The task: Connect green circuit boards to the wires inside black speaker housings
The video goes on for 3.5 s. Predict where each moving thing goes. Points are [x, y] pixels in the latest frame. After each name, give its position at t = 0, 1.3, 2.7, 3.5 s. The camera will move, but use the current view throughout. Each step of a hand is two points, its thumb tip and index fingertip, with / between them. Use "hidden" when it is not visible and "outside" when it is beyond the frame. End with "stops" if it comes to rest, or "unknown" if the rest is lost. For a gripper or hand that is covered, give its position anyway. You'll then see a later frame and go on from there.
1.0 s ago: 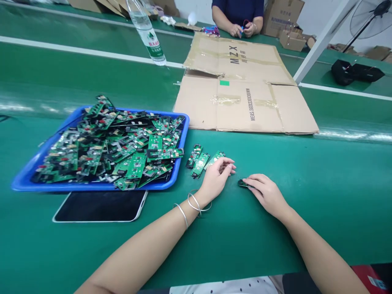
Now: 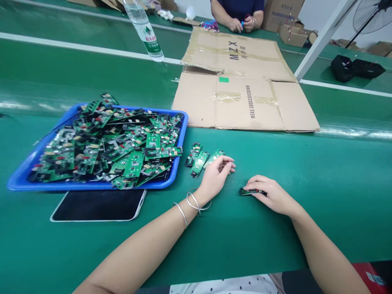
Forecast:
green circuit board: [252, 192] [253, 191] [256, 192] [261, 177]
right hand: [253, 191]/[243, 191] [252, 190]/[244, 187] [256, 193]/[248, 194] [258, 179]/[256, 175]

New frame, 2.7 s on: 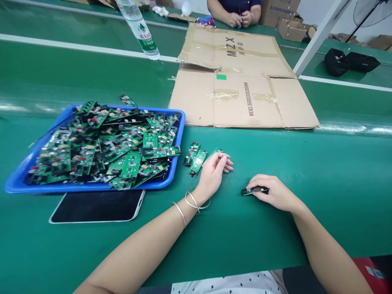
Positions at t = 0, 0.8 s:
green circuit board: [255, 190] [260, 175]
right hand: [255, 191]/[247, 192] [257, 177]/[255, 173]

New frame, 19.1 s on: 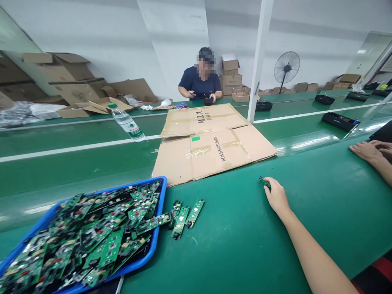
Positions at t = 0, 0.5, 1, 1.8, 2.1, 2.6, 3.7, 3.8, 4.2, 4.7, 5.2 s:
green circuit board: [265, 183] [266, 182] [268, 182] [265, 180] [264, 179] hidden [208, 222] [193, 217] [183, 208] [181, 204] [185, 212]
black speaker housing with wires: [209, 100] [209, 100] [209, 100] [209, 100] [225, 124] [235, 146] [249, 226] stops

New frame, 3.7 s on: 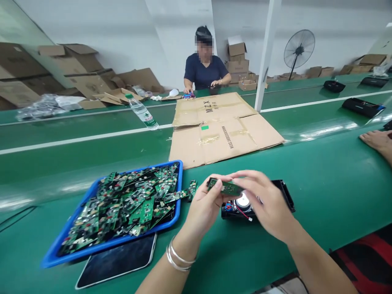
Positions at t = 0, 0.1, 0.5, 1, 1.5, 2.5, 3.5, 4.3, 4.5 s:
green circuit board: [224, 188] [211, 185] [203, 179] [199, 177] [202, 185] [207, 189] [247, 205] [241, 196] [240, 197]
left hand: [223, 180]/[229, 180] [211, 175]/[218, 178] [206, 183]/[211, 172] [204, 182]/[204, 181] [208, 184]/[210, 185] [208, 189]/[213, 190] [251, 208]/[250, 200] [244, 199]/[245, 195] [243, 200]/[246, 196]
right hand: [249, 190]/[236, 183] [259, 195]/[248, 187] [233, 201]/[230, 203] [212, 181]/[210, 188] [213, 182]/[213, 190] [214, 184]/[216, 193] [255, 187]/[254, 190] [249, 197]/[248, 203] [249, 198]/[249, 205]

